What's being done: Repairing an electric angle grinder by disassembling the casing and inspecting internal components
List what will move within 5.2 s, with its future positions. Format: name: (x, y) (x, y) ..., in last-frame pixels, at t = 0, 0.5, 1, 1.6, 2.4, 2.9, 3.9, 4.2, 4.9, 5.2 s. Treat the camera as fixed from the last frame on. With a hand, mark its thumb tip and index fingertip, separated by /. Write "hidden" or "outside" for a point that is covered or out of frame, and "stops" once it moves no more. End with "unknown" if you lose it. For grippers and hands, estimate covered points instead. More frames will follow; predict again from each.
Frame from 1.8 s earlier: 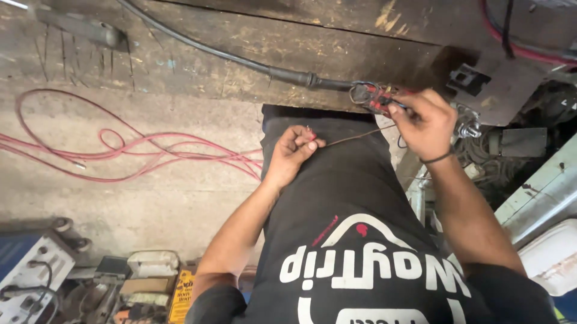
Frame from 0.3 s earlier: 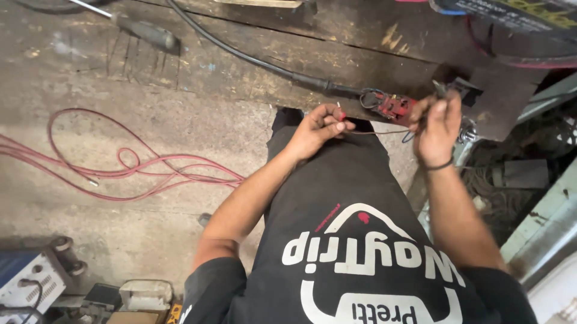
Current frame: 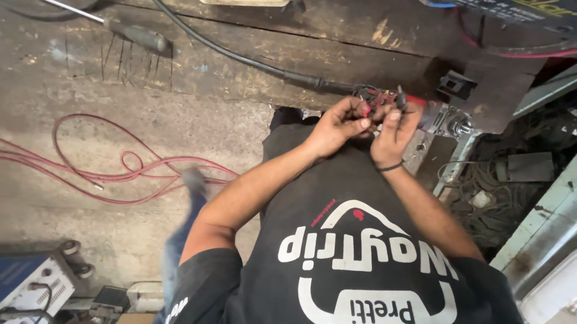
red angle grinder: (413, 108) (413, 108) (406, 111) (409, 117) (408, 112) (414, 106) (409, 95) (404, 94) (385, 98) (383, 98)
test lead with red and black alligator clips: (382, 117) (443, 110) (437, 111) (417, 149) (437, 103) (446, 85) (530, 132) (488, 118) (467, 115) (465, 114)
black plastic switch cover: (457, 86) (457, 86) (457, 86) (457, 86) (457, 86) (457, 86) (457, 86) (457, 86) (457, 86) (465, 72)
left hand: (366, 122)/(366, 110) (363, 123)/(361, 114) (362, 104)/(366, 87) (371, 98)/(369, 96) (367, 98)/(374, 78) (376, 104)/(379, 80) (364, 102)/(380, 74) (364, 96)/(379, 71) (437, 75)/(449, 45) (450, 82)/(463, 54)
right hand: (398, 113)/(396, 108) (473, 100)/(466, 100) (467, 99)/(460, 99) (450, 142)/(461, 132) (464, 92)/(462, 92) (475, 69)/(473, 70) (552, 155)/(534, 126) (478, 111)/(493, 106) (462, 109)/(458, 117) (462, 109)/(453, 123)

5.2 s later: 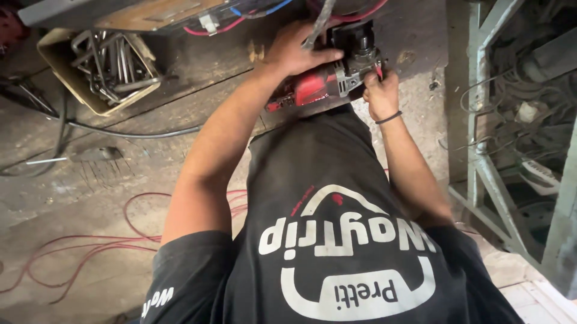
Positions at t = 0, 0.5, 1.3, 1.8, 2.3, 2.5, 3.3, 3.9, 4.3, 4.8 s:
red angle grinder: (311, 88) (311, 87) (314, 86) (313, 88) (320, 89) (323, 91) (313, 81) (317, 87) (318, 93) (317, 94)
test lead with red and black alligator clips: (380, 71) (380, 78) (421, 99) (412, 107) (414, 63) (414, 53) (388, 30) (409, 29) (397, 33) (393, 45)
black plastic switch cover: (347, 38) (274, 42) (256, 38) hidden hidden hidden hidden hidden hidden hidden
left hand: (337, 55)/(337, 23) (264, 43)/(255, 22) (262, 106)/(256, 80) (270, 105)/(258, 83) (284, 113)/(264, 102) (290, 118)/(269, 105) (283, 109)/(264, 104) (283, 118)/(263, 112) (281, 121)/(267, 110) (282, 120)/(261, 117)
right hand: (369, 71)/(378, 83) (370, 75)/(377, 84) (412, 105)/(414, 102) (406, 112)/(405, 121) (409, 72)/(395, 84) (410, 62)/(393, 67) (381, 41)/(385, 41) (401, 37)/(399, 48) (390, 44)/(396, 52) (381, 52)/(384, 57)

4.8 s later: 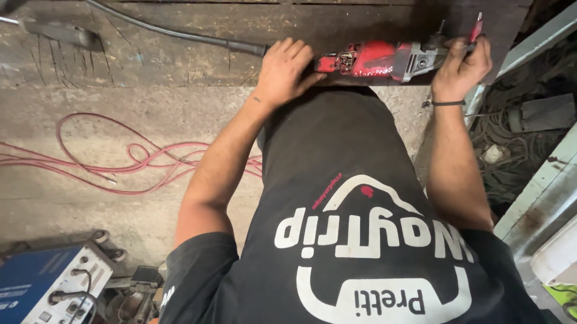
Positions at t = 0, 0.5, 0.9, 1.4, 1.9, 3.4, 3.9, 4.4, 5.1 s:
red angle grinder: (375, 59) (376, 58) (374, 57) (374, 60) (377, 56) (377, 41) (377, 39) (377, 38) (380, 61)
test lead with red and black alligator clips: (474, 36) (472, 24) (473, 23) (472, 30) hidden hidden hidden hidden (467, 74)
left hand: (327, 74)/(305, 62) (328, 74)/(314, 54) (326, 75)/(309, 54) (327, 78)/(309, 55) (325, 75)/(312, 50) (322, 32)/(313, 35) (321, 27)/(308, 35) (322, 33)/(309, 33) (330, 83)/(319, 58)
right hand: (463, 38)/(453, 47) (468, 24)/(465, 40) (468, 23)/(463, 37) (464, 34)/(459, 45) (471, 16)/(466, 43) unknown

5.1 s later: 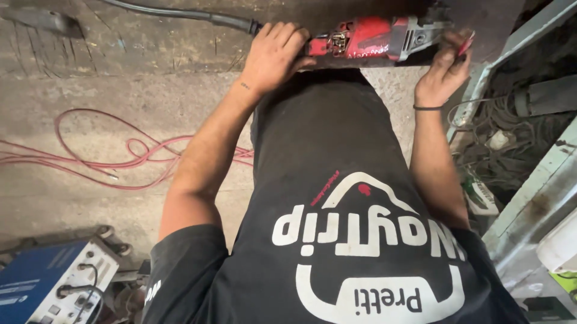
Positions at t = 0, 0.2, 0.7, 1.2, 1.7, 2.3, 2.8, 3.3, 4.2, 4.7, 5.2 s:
red angle grinder: (371, 38) (369, 40) (373, 39) (367, 41) (373, 41) (381, 36) (371, 47) (361, 51) (357, 52) (363, 55) (368, 59)
test lead with red and black alligator clips: (464, 48) (475, 33) (470, 17) (472, 15) (486, 32) (474, 67) (457, 66) (457, 57) (452, 42) (450, 67) (470, 65)
left hand: (318, 64)/(306, 36) (317, 62)/(305, 36) (302, 44)/(303, 26) (326, 58)/(304, 39) (325, 62)/(309, 32) (320, 13)/(328, 11) (313, 33)/(321, 29) (292, 64)/(296, 61) (316, 69)/(288, 53) (319, 73)/(298, 45) (321, 82)/(299, 49)
right hand: (452, 55)/(448, 38) (465, 37)/(459, 26) (462, 22)/(453, 26) (462, 22)/(452, 38) (478, 35)/(457, 52) (467, 67)/(437, 62) (449, 65)/(442, 45) (444, 60)/(441, 42) (441, 47)/(432, 36) (440, 67)/(436, 49) (463, 73)/(446, 45)

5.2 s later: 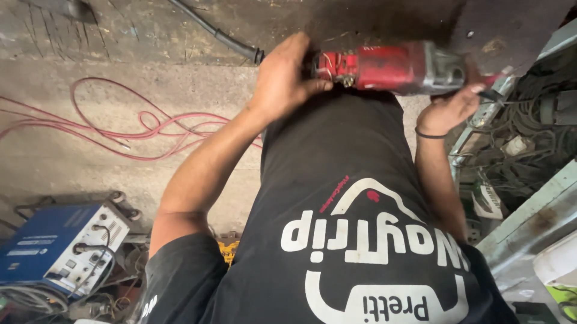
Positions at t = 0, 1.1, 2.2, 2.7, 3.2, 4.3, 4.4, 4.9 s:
red angle grinder: (382, 68) (386, 56) (392, 20) (409, 7) (406, 9) (406, 8) (407, 10) (395, 12)
test lead with red and black alligator clips: (490, 85) (500, 49) outside outside (517, 3) outside (510, 1) (521, 9)
left hand: (330, 89)/(311, 54) (337, 62)/(305, 51) (311, 38)/(299, 38) (314, 39)/(303, 7) (323, 19)/outside (324, 14)/outside (322, 15)/outside (325, 8)/(318, 2)
right hand: (481, 94)/(469, 59) (492, 46)/(477, 75) outside/(501, 15) outside (501, 4)/(492, 6) (497, 5)/(489, 15) (492, 7)/(484, 17) (505, 10)/(490, 37)

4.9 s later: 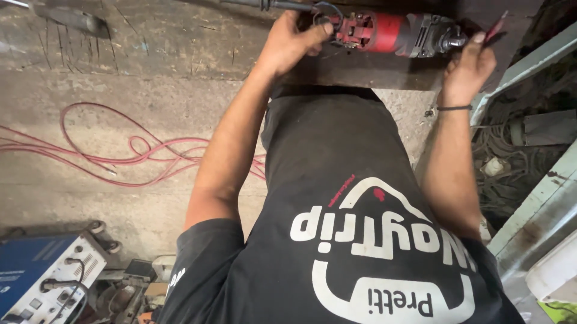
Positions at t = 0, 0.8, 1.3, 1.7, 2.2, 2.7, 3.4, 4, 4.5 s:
red angle grinder: (388, 33) (375, 38) (374, 39) (376, 36) (371, 39) (374, 40) (371, 46) (369, 48) (374, 49)
test lead with red and black alligator clips: (492, 32) (467, 22) (464, 23) (465, 24) (459, 27) (460, 26) (451, 22) (466, 46) (371, 19)
left hand: (330, 26)/(322, 22) (315, 45)/(311, 57) (310, 49)/(307, 55) (308, 45)/(305, 51) (306, 52)/(299, 56) (315, 39)/(307, 39) (329, 50)/(322, 47) (325, 56)/(318, 53) (323, 66)/(315, 64)
right hand: (479, 34)/(468, 57) (452, 25)/(461, 17) (450, 27)/(462, 11) (451, 28)/(454, 39) (449, 27)/(459, 17) (451, 25)/(453, 28) (450, 19)/(449, 22) (463, 40)/(447, 39) (373, 26)/(367, 25)

